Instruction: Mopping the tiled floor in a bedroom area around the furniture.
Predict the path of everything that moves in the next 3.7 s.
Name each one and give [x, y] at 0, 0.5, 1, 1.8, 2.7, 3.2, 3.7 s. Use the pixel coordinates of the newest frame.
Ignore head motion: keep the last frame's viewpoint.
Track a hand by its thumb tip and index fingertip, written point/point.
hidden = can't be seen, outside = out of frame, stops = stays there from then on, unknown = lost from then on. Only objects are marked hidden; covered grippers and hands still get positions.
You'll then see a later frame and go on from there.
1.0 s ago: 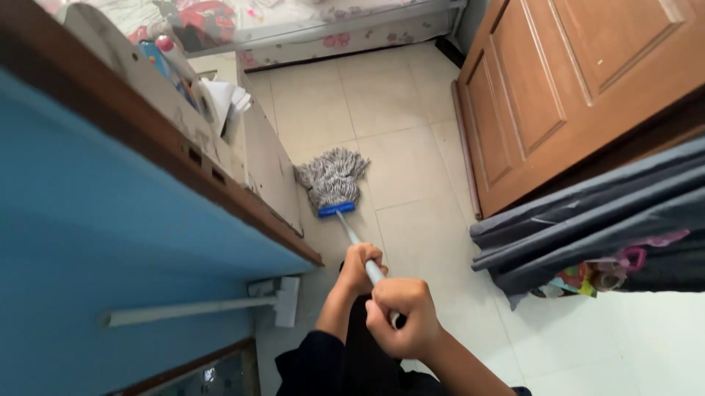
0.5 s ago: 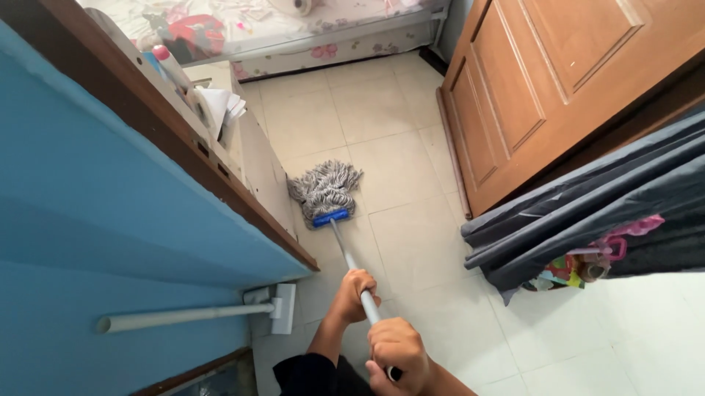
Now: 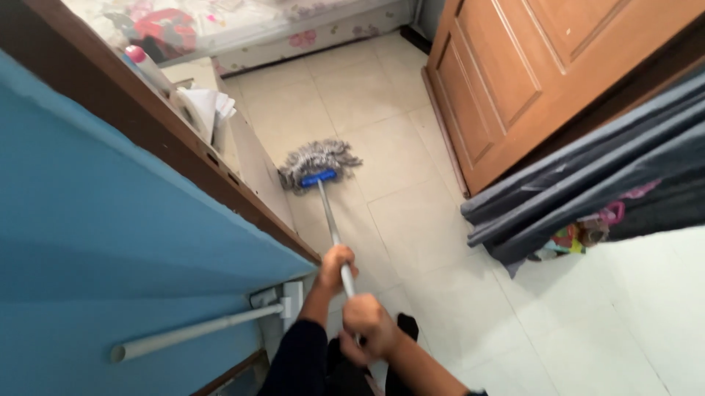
grey string mop with blue clamp: [321, 187] [342, 218] [391, 247] [407, 161] [407, 54] [425, 98] [474, 172]
left hand: [350, 259]/[348, 256] [382, 294]/[373, 292] [427, 321]/[418, 319] [407, 210]/[406, 211] [394, 138]/[392, 131] [421, 177]/[418, 173] [477, 246]/[470, 240]
right hand: [344, 334]/[360, 337] [371, 356]/[388, 369] [435, 380]/outside [436, 239]/[452, 250] [397, 103]/[405, 108] [439, 149]/[451, 160] [518, 244]/[534, 261]

